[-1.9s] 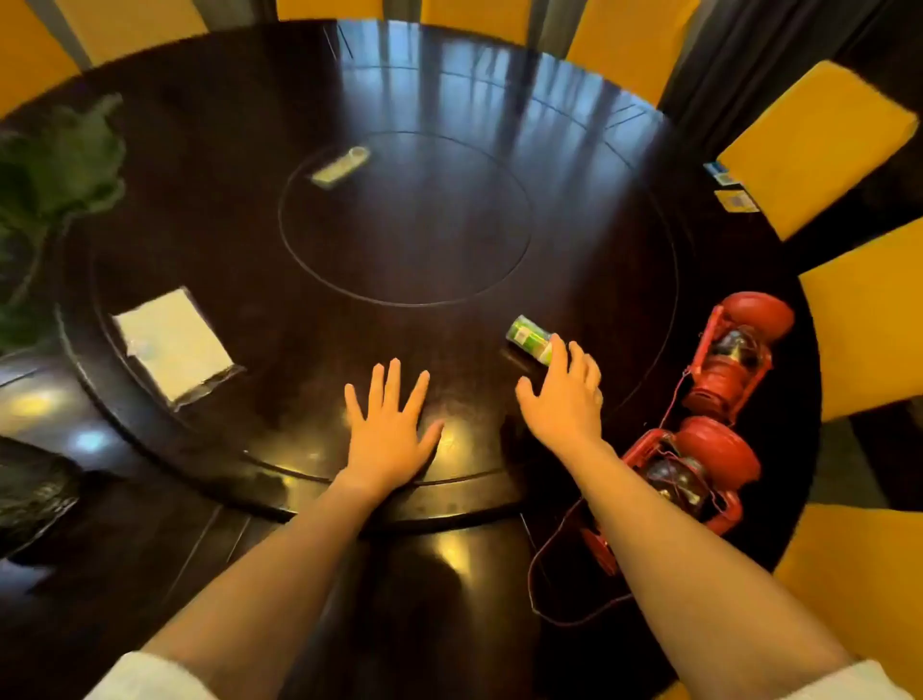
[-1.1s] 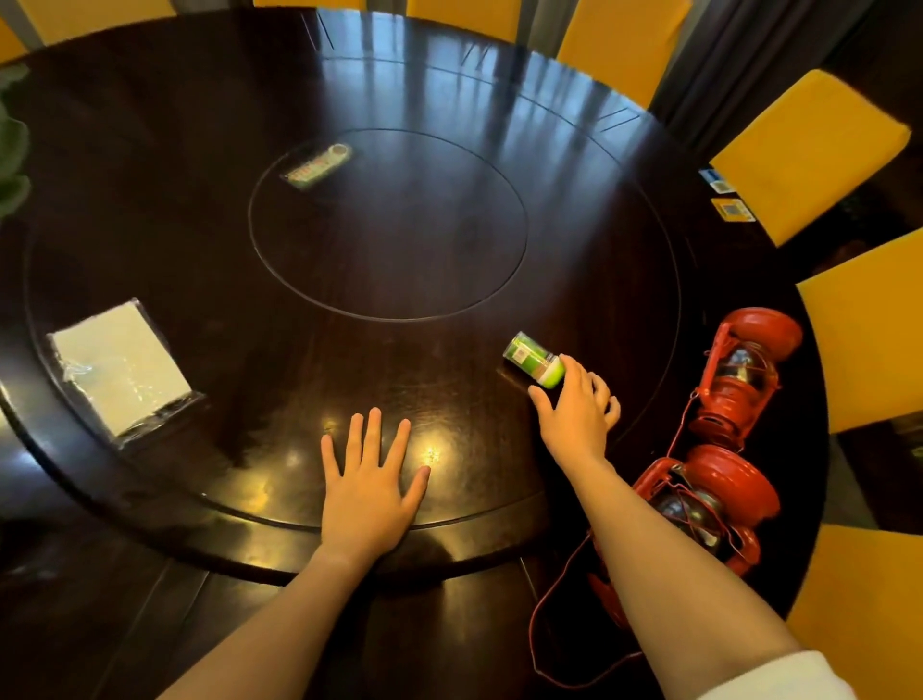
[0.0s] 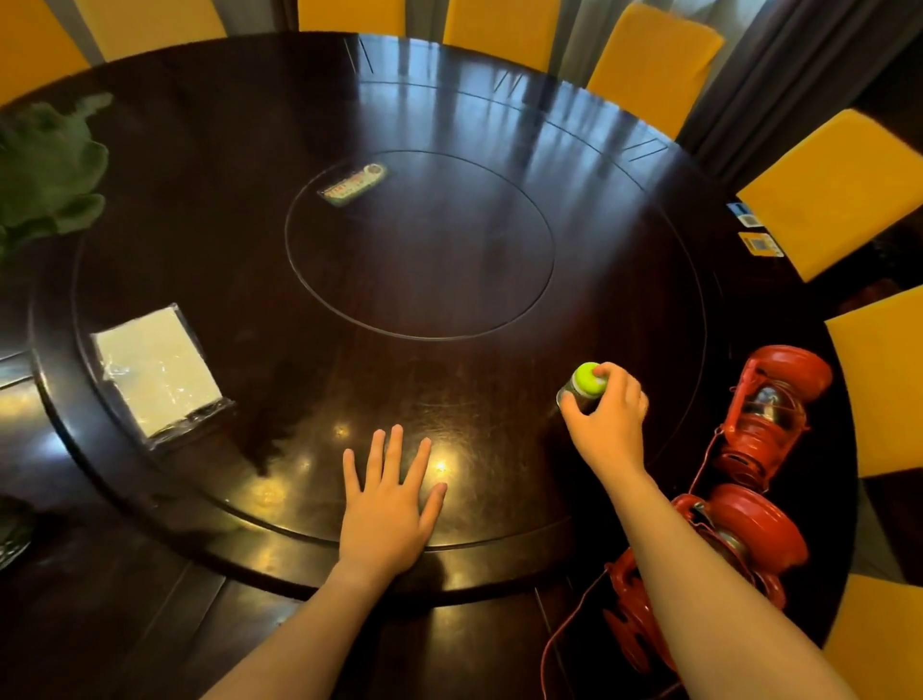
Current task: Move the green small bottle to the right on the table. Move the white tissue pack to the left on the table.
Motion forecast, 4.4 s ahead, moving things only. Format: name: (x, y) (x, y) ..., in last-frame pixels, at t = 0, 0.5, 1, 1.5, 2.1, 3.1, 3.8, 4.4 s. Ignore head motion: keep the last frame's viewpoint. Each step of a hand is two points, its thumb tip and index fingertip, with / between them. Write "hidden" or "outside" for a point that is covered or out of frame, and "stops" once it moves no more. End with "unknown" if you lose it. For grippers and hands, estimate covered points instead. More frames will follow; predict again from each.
white tissue pack: (159, 372) (159, 372) (159, 372) (151, 360) (161, 311) (136, 350) (178, 363) (168, 371)
left hand: (440, 486)/(422, 444) (402, 478)/(396, 437) (228, 428)/(205, 400) (192, 413)/(179, 382) (141, 322)/(156, 321) (125, 406)/(129, 399) (140, 430)/(125, 405) (135, 447)/(120, 406)
right hand: (567, 396)/(594, 372) (406, 456)/(404, 426) (365, 486)/(385, 440) (351, 480)/(375, 425) stops

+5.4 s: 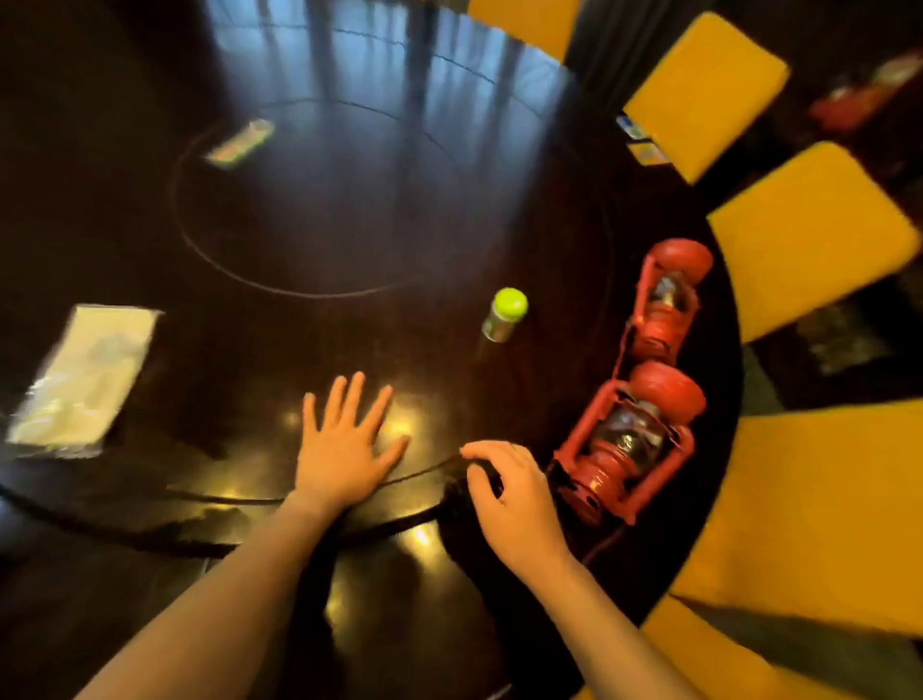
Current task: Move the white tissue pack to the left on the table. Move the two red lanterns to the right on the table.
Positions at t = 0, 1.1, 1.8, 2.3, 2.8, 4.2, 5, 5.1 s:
red lantern: (668, 299) (668, 299) (668, 299) (668, 299) (678, 298) (712, 269) (712, 305) (712, 305)
red lantern: (630, 437) (630, 437) (634, 443) (635, 463) (636, 450) stops
left hand: (404, 441)/(386, 394) (410, 434)/(388, 385) (467, 410)/(437, 372) stops
right hand: (475, 469)/(459, 456) (626, 420)/(618, 409) (622, 371)/(624, 379) (623, 385)/(620, 378) (635, 382)/(636, 368) (792, 240)/(783, 230) (797, 213)/(770, 212) (796, 214)/(771, 213)

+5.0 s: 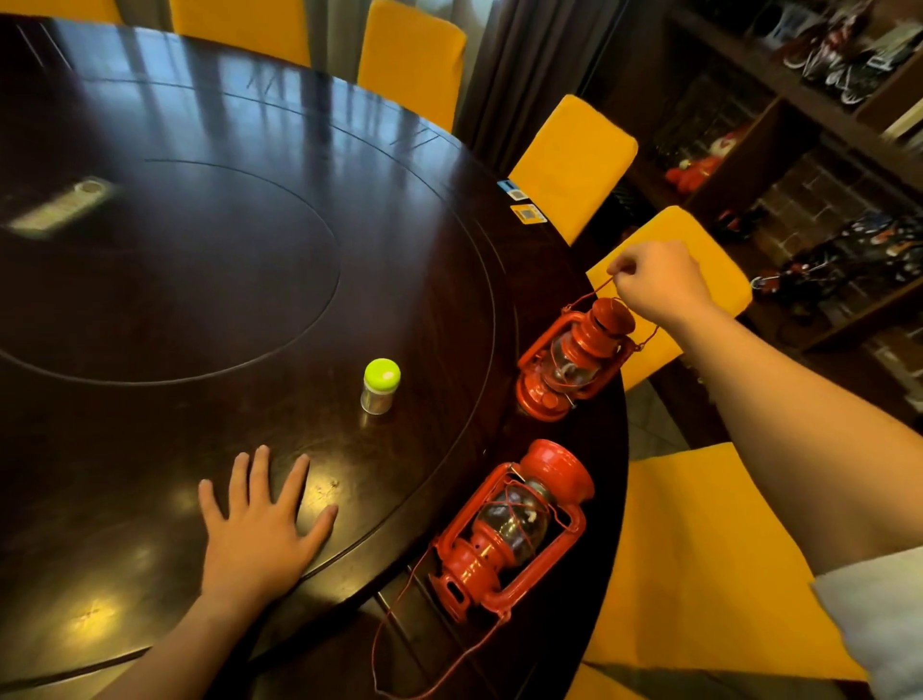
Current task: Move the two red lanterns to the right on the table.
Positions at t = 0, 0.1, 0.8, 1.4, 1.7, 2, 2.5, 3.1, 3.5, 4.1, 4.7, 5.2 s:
red lantern: (513, 522) (513, 522) (513, 522) (513, 522) (513, 522) (513, 522) (495, 601) (534, 542) (567, 467) (573, 472) (579, 453) (574, 455)
left hand: (327, 504)/(299, 462) (328, 502)/(300, 460) (332, 502)/(299, 452) (335, 502)/(303, 453) (331, 536)/(298, 457) (314, 541)/(293, 463) stops
right hand: (626, 277)/(606, 275) (626, 278)/(607, 276) (594, 337)/(598, 294) (419, 607)/(424, 576) (374, 699)/(389, 654) outside/(376, 648) (419, 620)/(435, 621) (558, 481)/(560, 487) (633, 397)/(626, 405) (669, 392)/(647, 394) (683, 370)/(666, 376) (654, 397)/(681, 348)

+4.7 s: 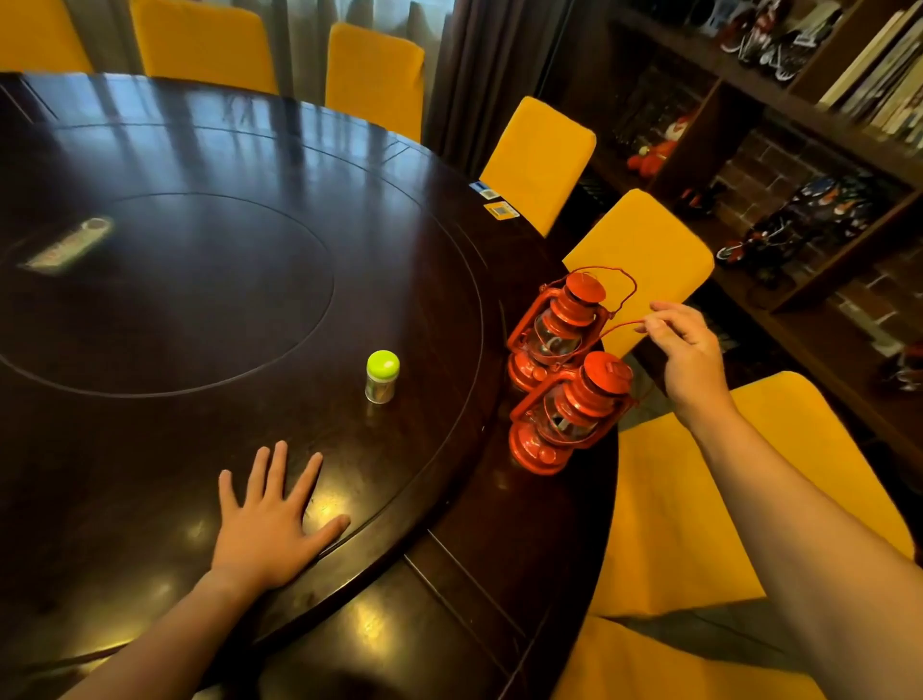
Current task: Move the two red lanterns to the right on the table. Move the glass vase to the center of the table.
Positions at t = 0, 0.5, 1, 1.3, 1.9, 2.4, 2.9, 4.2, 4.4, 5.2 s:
glass vase with leafy plant: hidden hidden hidden outside outside outside outside (114, 229) (126, 221) (157, 226)
left hand: (343, 512)/(313, 449) (342, 513)/(310, 449) (301, 487)/(259, 414) (37, 679)/outside outside outside outside (99, 256)/(76, 210) (111, 245)/(92, 201) (141, 243)/(124, 214)
right hand: (645, 320)/(631, 326) (620, 341)/(637, 297) (384, 426)/(410, 346) (149, 548)/(160, 433) outside outside outside (111, 227)/(142, 200) (124, 220)/(151, 198) (153, 220)/(177, 202)

